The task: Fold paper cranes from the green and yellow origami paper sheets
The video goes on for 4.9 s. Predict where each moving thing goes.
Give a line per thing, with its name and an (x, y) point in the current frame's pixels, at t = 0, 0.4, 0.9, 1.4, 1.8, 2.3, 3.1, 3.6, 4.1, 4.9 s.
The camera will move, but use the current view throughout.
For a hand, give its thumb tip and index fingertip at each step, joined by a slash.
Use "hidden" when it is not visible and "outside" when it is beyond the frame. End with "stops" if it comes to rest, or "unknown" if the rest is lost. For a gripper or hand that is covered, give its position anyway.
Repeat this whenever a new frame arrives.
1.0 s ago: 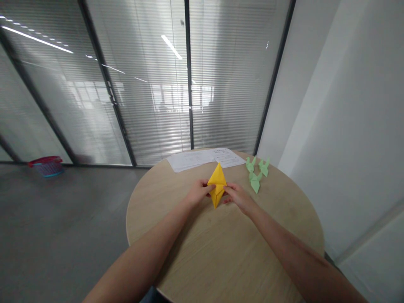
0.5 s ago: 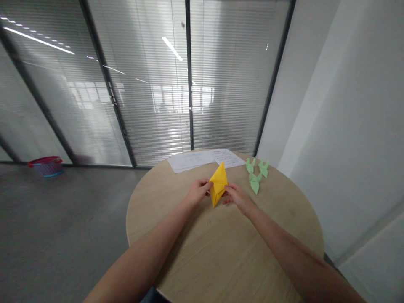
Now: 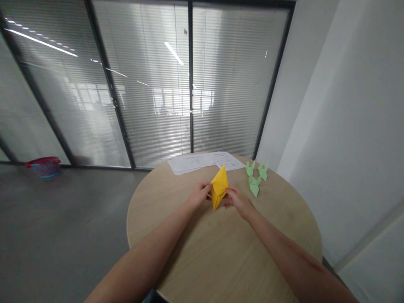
left hand: (214, 185)/(216, 191) (216, 184)/(216, 187) (216, 184)/(216, 185) (215, 186)/(217, 184) (216, 186)/(217, 184) (216, 186)/(216, 185) (220, 190)/(218, 182) (218, 194)/(219, 182) (215, 198)/(220, 182) (210, 191)/(215, 181)
right hand: (225, 189)/(220, 189) (226, 189)/(222, 189) (226, 187)/(222, 186) (227, 188)/(226, 178) (227, 188)/(225, 181) (225, 188)/(223, 187) (222, 191)/(223, 188) (222, 192)/(225, 189) (222, 193)/(224, 187) (226, 195)/(223, 178)

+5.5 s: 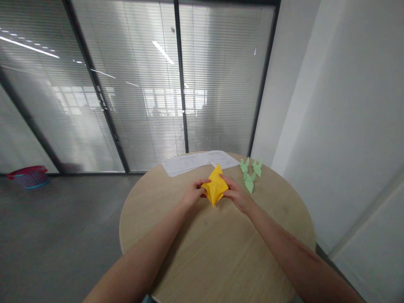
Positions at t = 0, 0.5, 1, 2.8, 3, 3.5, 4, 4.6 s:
folded yellow origami paper: (215, 187) (215, 188) (217, 189) (213, 193) (212, 193) (213, 194) (216, 199) (215, 196)
left hand: (210, 189)/(211, 182) (209, 186)/(211, 181) (212, 186)/(214, 182) (213, 187)/(211, 181) (214, 187)/(212, 183) (213, 190)/(214, 189) (215, 194)/(217, 195) (214, 188)/(216, 192)
right hand: (223, 193)/(219, 176) (225, 194)/(219, 177) (221, 186)/(219, 183) (220, 186)/(214, 181) (219, 187)/(212, 186) (219, 187)/(217, 182) (222, 187)/(223, 184) (226, 182)/(226, 179)

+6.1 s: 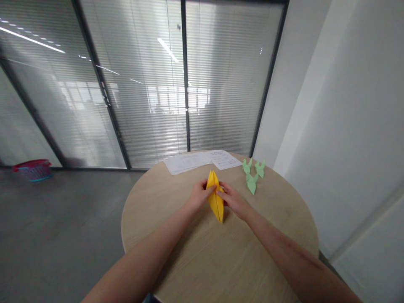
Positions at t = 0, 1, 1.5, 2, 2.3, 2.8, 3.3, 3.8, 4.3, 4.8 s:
folded yellow origami paper: (215, 196) (216, 199) (216, 197) (213, 198) (213, 200) (212, 205) (212, 210) (212, 211) (219, 198) (220, 194)
left hand: (216, 187)/(216, 184) (214, 190)/(215, 188) (213, 184)/(213, 186) (210, 177)/(214, 182) (205, 175)/(214, 182) (209, 179)/(212, 186) (210, 179)/(207, 192) (213, 181)/(214, 190) (215, 183)/(216, 188) (221, 194)/(220, 198)
right hand: (216, 192)/(215, 184) (215, 192)/(212, 188) (217, 190)/(213, 183) (216, 189)/(211, 185) (213, 195)/(211, 188) (212, 199)/(211, 199) (211, 199)/(212, 207) (211, 199)/(214, 207) (219, 189)/(217, 193) (222, 184)/(220, 189)

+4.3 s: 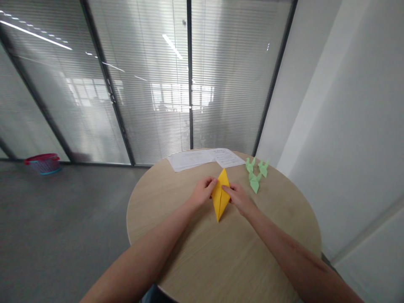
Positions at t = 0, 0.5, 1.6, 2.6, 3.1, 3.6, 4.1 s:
folded yellow origami paper: (221, 195) (222, 191) (224, 197) (239, 186) (225, 203) (217, 184) (219, 187)
left hand: (218, 180)/(219, 186) (223, 191)/(222, 196) (225, 201)/(224, 203) (218, 198)/(217, 200) (228, 198)/(226, 201) (218, 180)/(218, 181) (222, 185)/(221, 187)
right hand: (221, 186)/(219, 190) (225, 182)/(222, 187) (229, 180)/(228, 184) (248, 171)/(249, 174) (228, 181)/(228, 185) (222, 188)/(222, 182) (222, 186)/(226, 182)

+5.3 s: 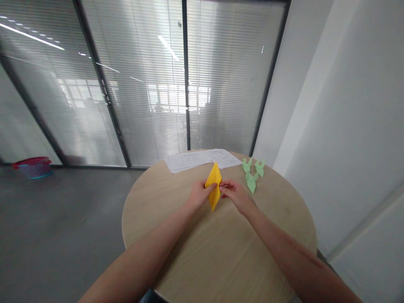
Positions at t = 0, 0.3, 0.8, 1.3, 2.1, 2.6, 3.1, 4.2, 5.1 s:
folded yellow origami paper: (214, 185) (217, 188) (215, 193) (212, 190) (214, 193) (216, 192) (223, 184) (218, 187) (223, 184)
left hand: (217, 184)/(216, 188) (218, 184)/(219, 191) (220, 188)/(219, 188) (215, 182)/(215, 185) (219, 187)/(218, 189) (220, 185)/(219, 188) (213, 182)/(215, 182) (218, 185)/(214, 174) (205, 174)/(207, 180)
right hand: (220, 188)/(220, 187) (219, 187)/(225, 182) (217, 194)/(219, 183) (213, 200)/(217, 176) (214, 193)/(214, 196) (215, 192)/(215, 196) (223, 184)/(222, 187) (219, 187)/(218, 190) (223, 184)/(224, 188)

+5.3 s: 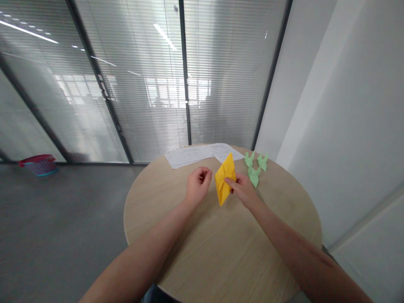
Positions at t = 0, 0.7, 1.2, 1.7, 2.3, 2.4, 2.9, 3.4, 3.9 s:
folded yellow origami paper: (225, 178) (226, 176) (224, 173) (215, 174) (215, 178) (214, 177) (217, 181) (218, 182) (219, 185)
left hand: (211, 173)/(211, 175) (218, 181)/(223, 181) (221, 180)/(224, 174) (218, 177)/(220, 179) (217, 177)/(218, 179) (217, 177)/(217, 179) (220, 179)/(221, 183) (222, 181)/(222, 184) (223, 185)/(222, 190)
right hand: (225, 179)/(225, 182) (226, 178)/(227, 181) (223, 179)/(221, 177) (221, 187)/(216, 178) (226, 179)/(224, 178) (226, 179)/(224, 179) (221, 183)/(221, 183) (223, 181)/(223, 177) (227, 177)/(224, 179)

